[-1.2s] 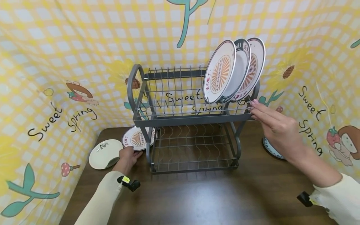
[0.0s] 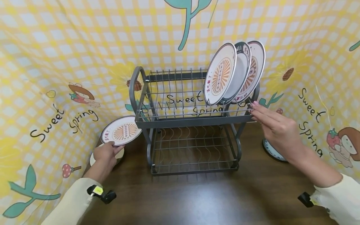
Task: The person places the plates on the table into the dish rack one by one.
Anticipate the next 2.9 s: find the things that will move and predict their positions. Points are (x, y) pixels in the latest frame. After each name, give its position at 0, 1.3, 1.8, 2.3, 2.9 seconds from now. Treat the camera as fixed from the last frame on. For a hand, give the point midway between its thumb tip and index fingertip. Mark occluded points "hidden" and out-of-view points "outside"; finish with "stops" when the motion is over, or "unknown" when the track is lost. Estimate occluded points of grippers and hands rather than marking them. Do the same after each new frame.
white plate with orange sunburst: (122, 131) (96, 96) (91, 80) (99, 67) (123, 59)
left hand: (106, 143) (74, 105) (69, 88) (72, 75) (94, 67)
right hand: (244, 114) (244, 115) (244, 116) (250, 97) (203, 63)

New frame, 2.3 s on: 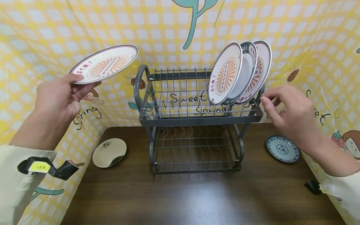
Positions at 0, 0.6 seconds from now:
white plate with orange sunburst: (105, 64) (129, 58)
left hand: (78, 72) (100, 65)
right hand: (256, 97) (210, 63)

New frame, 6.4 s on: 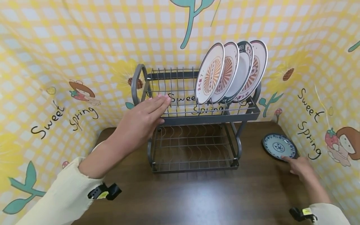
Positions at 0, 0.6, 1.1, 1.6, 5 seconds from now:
right hand: (278, 160) (283, 156) (284, 157) (286, 156) unknown

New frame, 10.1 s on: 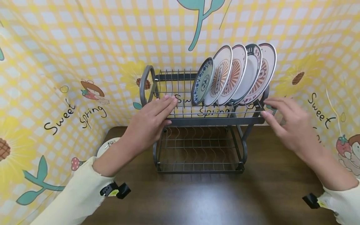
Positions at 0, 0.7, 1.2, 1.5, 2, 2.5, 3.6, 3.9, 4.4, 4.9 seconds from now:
small cream plate with dark flower: (107, 147) (107, 147) (107, 147) (107, 147) (107, 147) (118, 150) (110, 148) (107, 139) (91, 120) (94, 100)
left hand: (168, 111) (161, 108) (94, 117) (83, 146) (89, 161) (96, 158) (92, 161) (88, 152) (78, 130) (78, 109)
right hand: (254, 107) (250, 116) (250, 116) (250, 117) (250, 117) (250, 117) (250, 117) (251, 117) (265, 103) (283, 73)

